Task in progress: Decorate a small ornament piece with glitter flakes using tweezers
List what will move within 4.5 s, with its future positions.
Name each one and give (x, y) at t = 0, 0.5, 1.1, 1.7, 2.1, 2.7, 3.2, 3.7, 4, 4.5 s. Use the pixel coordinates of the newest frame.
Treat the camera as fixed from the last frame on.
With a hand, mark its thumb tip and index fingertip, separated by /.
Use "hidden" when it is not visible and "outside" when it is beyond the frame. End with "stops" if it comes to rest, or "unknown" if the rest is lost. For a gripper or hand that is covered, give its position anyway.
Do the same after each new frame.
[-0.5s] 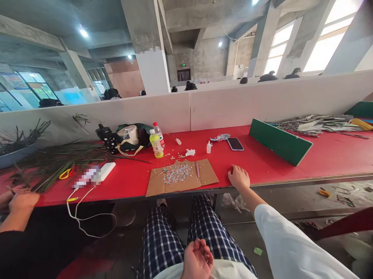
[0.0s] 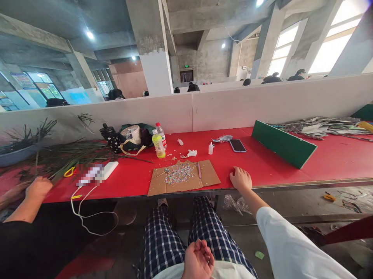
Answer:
left hand: (199, 241)/(200, 246) (188, 213)/(190, 219) (158, 173)/(154, 172) (160, 178)/(155, 175) stops
right hand: (229, 173)/(232, 169) (229, 173)/(232, 169) (228, 172)/(231, 168) (213, 166)/(217, 161) (195, 169)/(197, 165) (193, 169)/(196, 166) (195, 168)/(198, 165) (194, 170)/(197, 167) (194, 169)/(197, 167) (197, 166)/(199, 163)

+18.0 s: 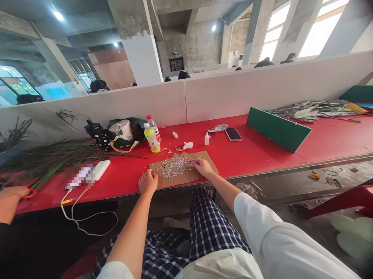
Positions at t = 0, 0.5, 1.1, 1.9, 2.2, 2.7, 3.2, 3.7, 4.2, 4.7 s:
pink pen-shaped picker tool: (193, 161) (194, 160) (200, 156) (199, 150) (202, 151) (207, 149) (197, 155) (193, 161) (195, 160) (205, 149)
right hand: (188, 164)/(189, 161) (189, 162)/(189, 160) (196, 154)/(196, 154) (196, 145)/(195, 147) (197, 148)/(197, 149) (199, 147)/(200, 148) (192, 155)/(194, 156) (190, 165)/(192, 162) (190, 162)/(193, 160) (199, 147)/(200, 147)

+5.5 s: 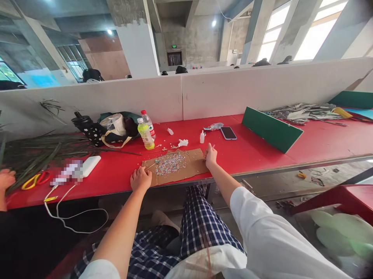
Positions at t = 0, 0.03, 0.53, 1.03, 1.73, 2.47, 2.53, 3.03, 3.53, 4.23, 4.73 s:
pink pen-shaped picker tool: (212, 148) (211, 148) (210, 148) (205, 148) (199, 154) (199, 154) (199, 154) (198, 155) (198, 155) (196, 156) (195, 157)
right hand: (205, 144)/(203, 145) (205, 144)/(203, 145) (201, 145)/(200, 146) (197, 147)/(198, 147) (194, 150)/(194, 150) (194, 150)/(194, 151) (194, 150)/(194, 151) (192, 152)/(192, 153) (192, 153)/(192, 153) (192, 156)/(193, 157) (191, 157)/(192, 157)

